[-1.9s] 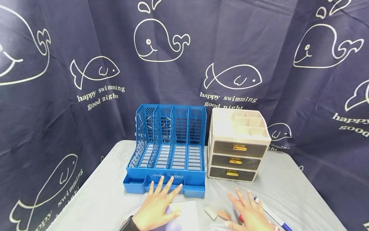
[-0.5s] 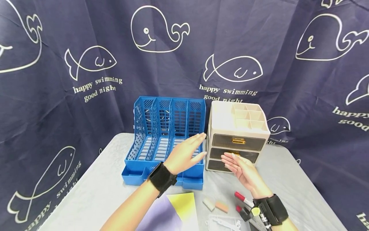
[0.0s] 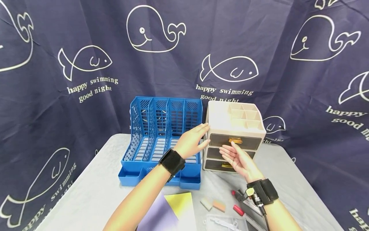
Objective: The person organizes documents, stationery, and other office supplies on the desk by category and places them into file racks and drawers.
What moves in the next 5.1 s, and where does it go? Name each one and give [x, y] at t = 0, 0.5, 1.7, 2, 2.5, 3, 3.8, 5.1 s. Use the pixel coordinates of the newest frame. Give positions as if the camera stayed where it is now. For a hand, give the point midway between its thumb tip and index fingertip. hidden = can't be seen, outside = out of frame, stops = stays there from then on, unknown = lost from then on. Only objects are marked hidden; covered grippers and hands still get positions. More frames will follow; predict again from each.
translucent gray drawer with gold handle: [235, 141] [235, 141] [235, 143] [236, 145] [239, 150] [240, 153] stops
left hand: [209, 134] [212, 128] [217, 128] stops
right hand: [226, 145] [227, 142] [231, 143] [231, 147] [233, 156] [234, 163] [234, 168] [264, 201]

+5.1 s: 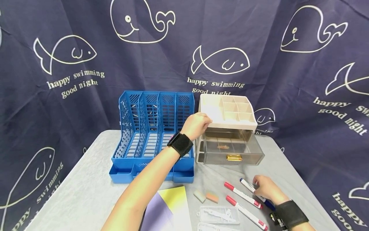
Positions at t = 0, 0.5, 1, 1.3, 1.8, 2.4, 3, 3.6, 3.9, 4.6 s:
blue-capped white marker: [256, 193] [255, 193] [260, 189] [267, 185] [276, 175] [282, 163] [276, 148] [258, 140] [248, 137] [230, 146]
right hand: [255, 191] [254, 196] [259, 193] [265, 188] [273, 177] [278, 166] [275, 150] [255, 141] [246, 139] [228, 149]

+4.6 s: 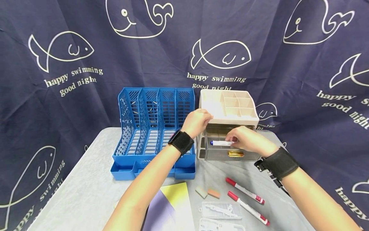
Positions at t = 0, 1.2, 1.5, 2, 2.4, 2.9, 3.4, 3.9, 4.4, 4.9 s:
blue-capped white marker: [232, 143] [230, 155] stops
right hand: [229, 146] [224, 148] [225, 146] [238, 140] [253, 139] [265, 141] [267, 152] [258, 170] [246, 183] [242, 192]

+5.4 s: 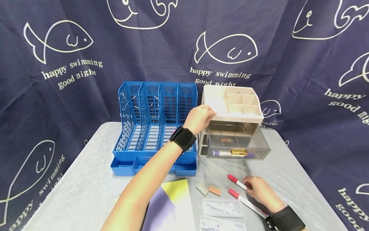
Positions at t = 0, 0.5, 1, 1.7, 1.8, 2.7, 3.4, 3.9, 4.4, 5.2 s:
red-capped white marker: [246, 187] [246, 185] [244, 186] [241, 183] [240, 181] [244, 157] [241, 139] [236, 137] [234, 142] [232, 145]
right hand: [245, 192] [246, 190] [244, 189] [242, 185] [241, 184] [243, 159] [241, 141] [236, 139] [234, 143] [232, 149]

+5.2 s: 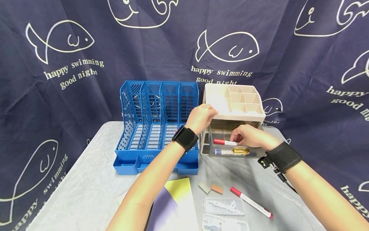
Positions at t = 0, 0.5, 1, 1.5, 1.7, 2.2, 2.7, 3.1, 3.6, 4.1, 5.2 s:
right hand: [234, 147] [235, 146] [236, 141] [244, 139] [247, 138] [251, 144] [250, 164] [245, 177] [248, 194] [250, 203] [255, 208]

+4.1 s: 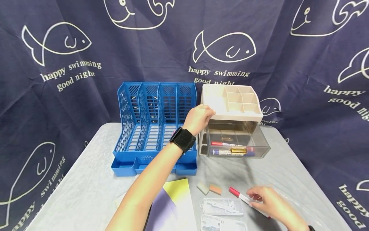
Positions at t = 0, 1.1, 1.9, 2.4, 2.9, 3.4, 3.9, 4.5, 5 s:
red-capped white marker: [249, 201] [250, 201] [254, 183] [258, 174] [256, 162] [246, 146] [235, 137] [232, 137] [231, 140]
right hand: [248, 203] [253, 208] [256, 188] [256, 177] [258, 164] [247, 149] [237, 139] [235, 139] [234, 143]

